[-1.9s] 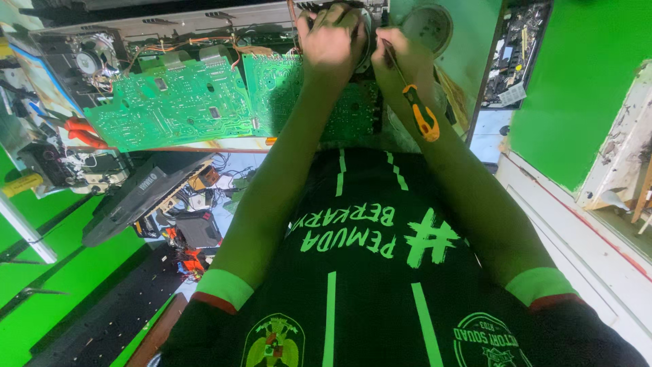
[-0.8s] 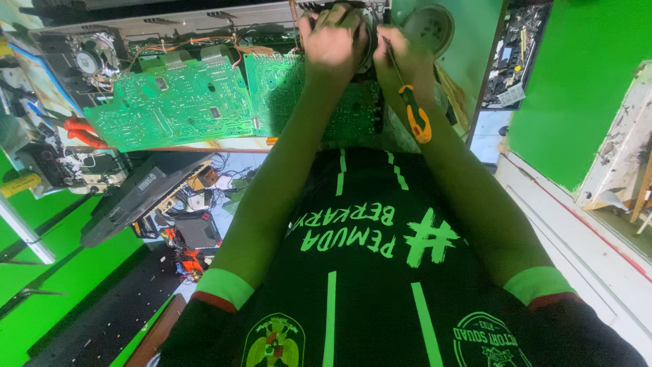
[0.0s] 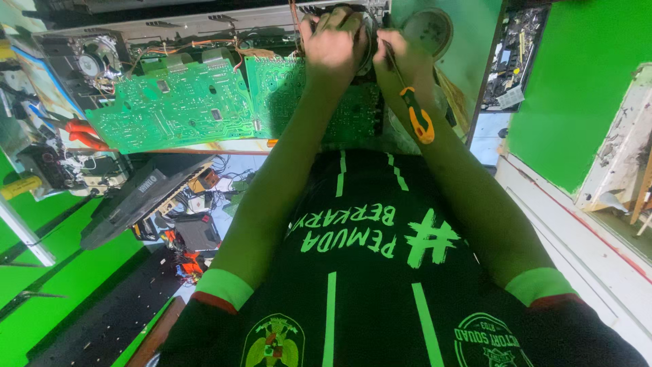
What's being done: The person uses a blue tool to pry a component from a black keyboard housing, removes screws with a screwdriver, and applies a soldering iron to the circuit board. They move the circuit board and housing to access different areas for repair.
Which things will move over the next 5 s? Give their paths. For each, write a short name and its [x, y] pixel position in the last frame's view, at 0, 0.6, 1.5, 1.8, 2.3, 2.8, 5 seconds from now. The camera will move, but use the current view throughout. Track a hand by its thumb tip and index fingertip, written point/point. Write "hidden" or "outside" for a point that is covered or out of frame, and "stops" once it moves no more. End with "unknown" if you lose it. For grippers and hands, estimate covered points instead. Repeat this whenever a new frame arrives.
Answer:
orange and black screwdriver: [407, 94] [406, 87] [398, 87] [402, 93] [378, 107] [351, 116] [351, 103]
small round speaker: [357, 43] [356, 43] [358, 42] [359, 42] [360, 36] [369, 33] hidden
right hand: [379, 48]/[380, 34] [378, 44]/[376, 33] [377, 42]/[371, 30] [377, 50]/[374, 41] [375, 56]/[373, 43] [371, 64]/[367, 52] [359, 58]/[361, 40]

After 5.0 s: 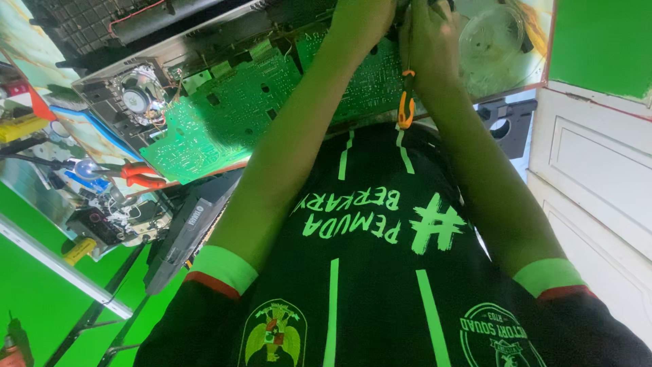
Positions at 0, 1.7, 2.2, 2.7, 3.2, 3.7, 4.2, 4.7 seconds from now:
orange and black screwdriver: [409, 75] [411, 68] [414, 68] [429, 68] [460, 50] [446, 61] [450, 60] [457, 49]
right hand: [411, 25]/[412, 5] [409, 22]/outside [418, 27]/outside [418, 11]/outside outside [424, 18]/outside [422, 16]/outside [421, 1]/outside

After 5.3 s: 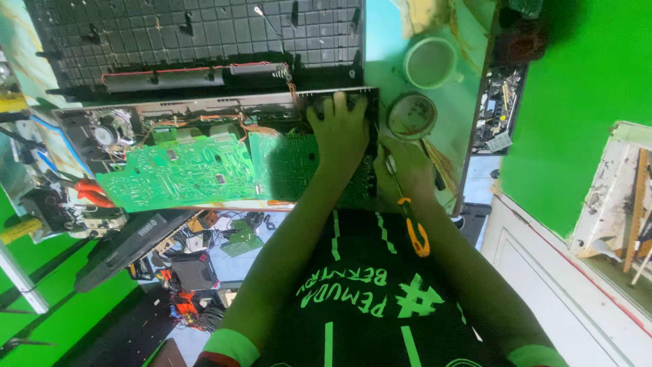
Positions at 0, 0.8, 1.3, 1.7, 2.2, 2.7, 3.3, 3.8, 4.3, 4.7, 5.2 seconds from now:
orange and black screwdriver: [404, 203] [404, 215] [393, 195] [388, 185] [392, 191] [392, 193] [418, 208] [448, 248] [434, 300] [437, 301] [438, 330]
small round speaker: hidden hidden [345, 129] [344, 127] [343, 129] [339, 131] [373, 172] stops
left hand: [364, 118]/[362, 98] [362, 106]/[353, 93] [361, 113]/[347, 100] [361, 112]/[348, 105] [359, 118]/[346, 104] [354, 110]/[349, 105] [337, 125]/[338, 112] [308, 161]/[318, 149] [295, 191]/[303, 174] [307, 202]/[317, 187] [307, 179]/[325, 174]
right hand: [381, 156]/[383, 139] [379, 166]/[378, 152] [370, 153]/[371, 138] [364, 146]/[367, 130] [366, 147]/[368, 134] [363, 152]/[366, 136] [378, 154]/[377, 143] [380, 200]/[379, 189] [358, 241]/[356, 232] [361, 246]/[353, 232] [348, 253]/[353, 240]

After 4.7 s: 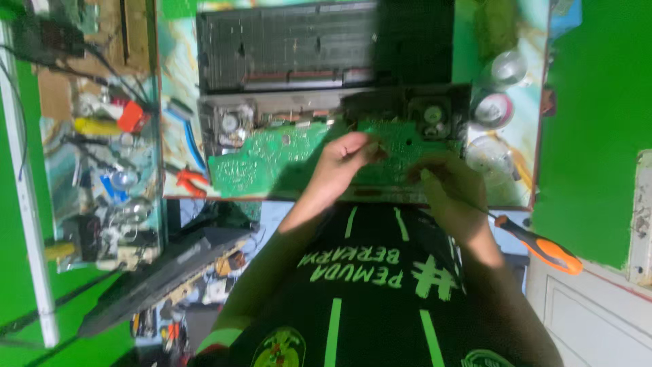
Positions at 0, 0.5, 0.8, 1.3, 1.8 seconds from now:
orange and black screwdriver: [501, 221] [507, 240] [504, 244] [513, 246] [515, 242]
left hand: [371, 154]/[379, 143] [368, 144]/[384, 142] [370, 143]/[380, 138] [374, 140]/[387, 134] [384, 144]/[395, 138]

